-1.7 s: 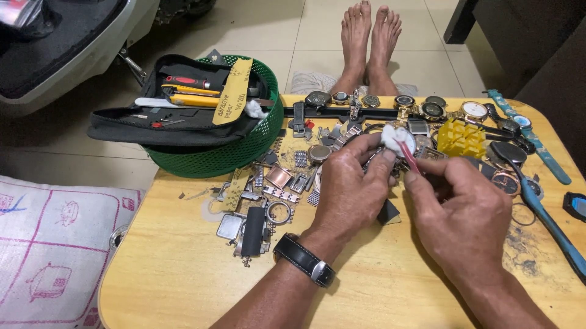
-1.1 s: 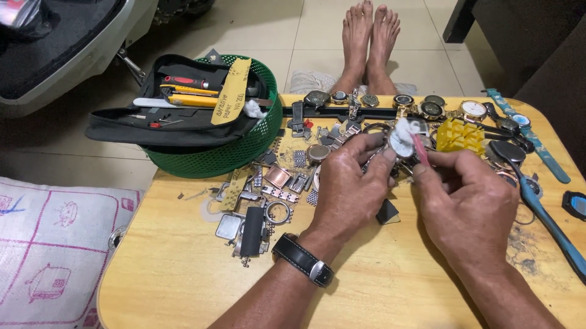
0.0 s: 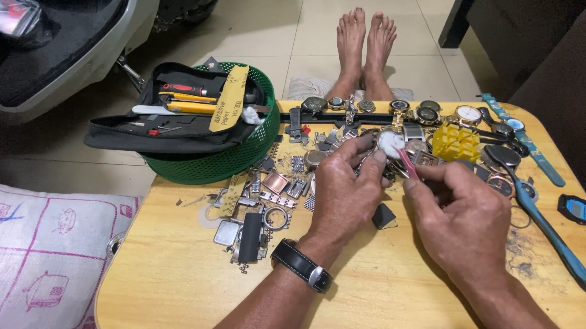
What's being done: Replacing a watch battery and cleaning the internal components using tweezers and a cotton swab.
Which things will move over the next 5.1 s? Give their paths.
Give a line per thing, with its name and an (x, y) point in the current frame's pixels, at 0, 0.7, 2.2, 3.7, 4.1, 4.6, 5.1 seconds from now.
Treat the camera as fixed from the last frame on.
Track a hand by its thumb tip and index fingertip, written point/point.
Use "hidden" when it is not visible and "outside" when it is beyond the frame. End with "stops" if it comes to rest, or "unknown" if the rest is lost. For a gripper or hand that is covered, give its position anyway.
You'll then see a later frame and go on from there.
pink tweezers: (407, 164) (408, 165) (410, 154) (415, 156) (415, 150) (401, 158) (412, 156)
white cotton wad: (392, 143) (392, 145) (395, 133) (401, 135) (400, 128) (385, 136) (399, 135)
right hand: (412, 184)/(415, 175) (413, 183)/(416, 175) (413, 171)/(416, 165) (418, 172)/(422, 164) (418, 166)/(422, 159) (405, 177)/(408, 169) (414, 176)/(419, 167)

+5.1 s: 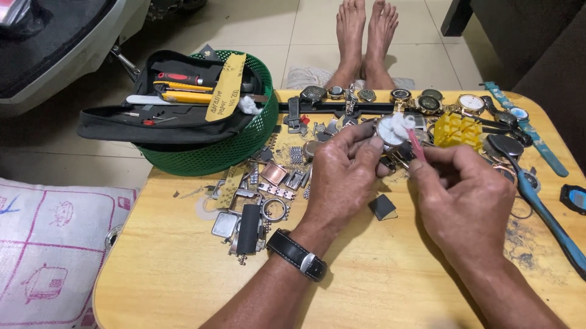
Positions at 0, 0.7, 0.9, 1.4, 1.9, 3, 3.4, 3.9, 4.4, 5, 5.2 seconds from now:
white-dial metal wristwatch: (391, 131) (397, 135) (401, 139) (394, 132) (391, 128) (393, 131) (396, 134) (391, 129) (394, 133) (390, 133) (388, 132)
pink tweezers: (416, 146) (419, 144) (419, 144) (420, 145) (400, 153) (419, 146) (414, 144) (409, 155) (406, 145) (410, 145) (413, 150)
white cotton wad: (402, 124) (406, 120) (404, 121) (406, 123) (384, 133) (406, 124) (400, 121) (395, 134) (392, 122) (395, 122) (398, 128)
right hand: (417, 167)/(422, 157) (424, 159)/(427, 155) (419, 164)/(427, 154) (425, 164)/(428, 154) (404, 171)/(406, 164) (419, 167)/(424, 158) (416, 166)/(421, 157) (413, 178)/(416, 169) (409, 164)/(411, 157) (414, 162)/(418, 157) (415, 166)/(419, 159)

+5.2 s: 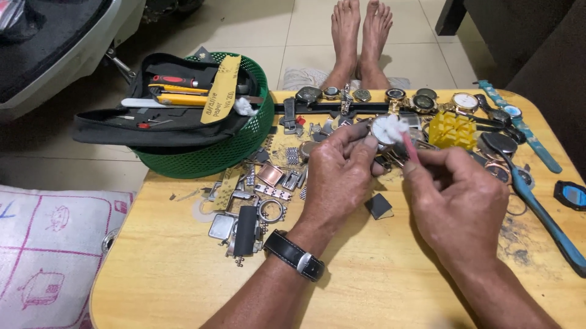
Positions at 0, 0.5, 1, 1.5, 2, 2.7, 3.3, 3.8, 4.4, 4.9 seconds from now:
pink tweezers: (410, 149) (400, 151) (413, 144) (403, 152) (407, 150) (398, 156) (398, 154) (398, 154) (400, 141) (412, 145)
white cotton wad: (396, 127) (385, 128) (400, 122) (391, 131) (394, 129) (380, 132) (381, 131) (382, 131) (383, 118) (397, 121)
left hand: (374, 148)/(371, 128) (377, 151)/(376, 129) (377, 148)/(373, 129) (377, 148)/(377, 128) (371, 144)/(364, 123) (366, 132)/(365, 124) (364, 137)/(363, 120) (369, 146)/(367, 124) (373, 144)/(371, 126) (374, 144)/(369, 127)
right hand: (412, 165)/(416, 158) (405, 167)/(406, 160) (416, 164)/(420, 155) (409, 171)/(411, 163) (411, 168)/(415, 163) (403, 178)/(407, 162) (408, 171)/(408, 164) (406, 166)/(405, 163) (408, 156)/(409, 151) (422, 162)/(422, 157)

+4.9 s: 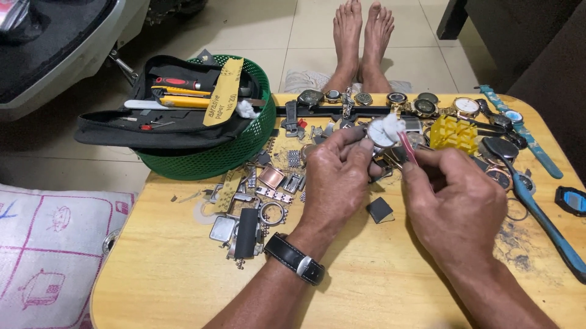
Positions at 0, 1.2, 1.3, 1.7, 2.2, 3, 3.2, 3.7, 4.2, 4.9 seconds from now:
pink tweezers: (407, 149) (406, 149) (404, 155) (398, 160) (387, 156) (389, 156) (401, 143) (393, 158) (407, 147) (399, 149)
white cotton wad: (393, 125) (392, 126) (391, 132) (384, 138) (373, 134) (374, 134) (386, 121) (376, 134) (392, 124) (385, 128)
right hand: (418, 165)/(418, 160) (416, 165)/(418, 160) (411, 169)/(413, 167) (407, 177)/(408, 174) (396, 171)/(396, 167) (399, 171)/(399, 165) (408, 155)/(410, 153) (401, 170)/(402, 167) (416, 162)/(418, 158) (406, 167)/(410, 160)

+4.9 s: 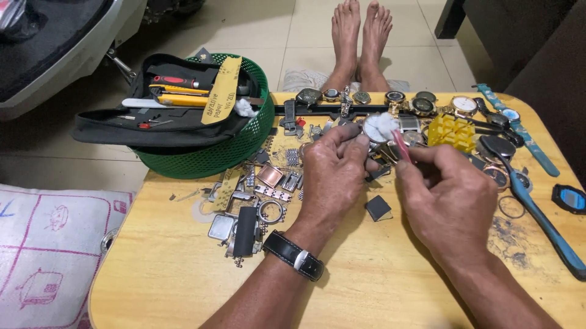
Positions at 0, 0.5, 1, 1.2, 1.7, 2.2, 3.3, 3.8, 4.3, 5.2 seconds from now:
pink tweezers: (401, 146) (387, 151) (396, 151) (393, 146) (398, 151) (393, 148) (399, 151) (402, 150) (386, 150) (405, 138)
white cotton wad: (386, 124) (375, 128) (380, 128) (377, 123) (383, 127) (379, 126) (384, 128) (387, 128) (372, 127) (392, 116)
right hand: (407, 164)/(412, 157) (395, 167)/(397, 161) (404, 165)/(407, 161) (401, 164)/(403, 156) (404, 168)/(408, 163) (397, 166)/(400, 158) (406, 165)/(407, 161) (408, 169)/(410, 163) (392, 167)/(393, 159) (412, 153)/(416, 148)

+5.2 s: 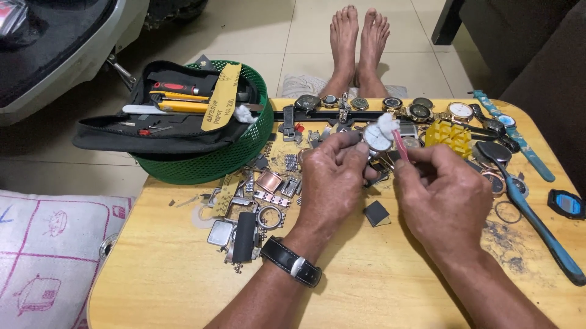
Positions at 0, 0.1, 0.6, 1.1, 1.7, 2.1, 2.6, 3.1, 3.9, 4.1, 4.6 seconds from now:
pink tweezers: (400, 146) (388, 151) (394, 161) (398, 152) (379, 155) (383, 153) (399, 149) (403, 156) (402, 155) (382, 156) (395, 160)
white cotton wad: (387, 124) (373, 127) (380, 138) (385, 131) (364, 132) (369, 130) (384, 127) (390, 133) (389, 133) (366, 133) (379, 138)
right hand: (407, 161)/(410, 156) (397, 166)/(397, 165) (402, 173)/(403, 169) (407, 170)/(409, 163) (387, 170)/(387, 166) (392, 171)/(392, 164) (407, 166)/(410, 160) (413, 172)/(414, 167) (409, 170)/(413, 164) (390, 171)/(390, 167) (405, 176)/(407, 171)

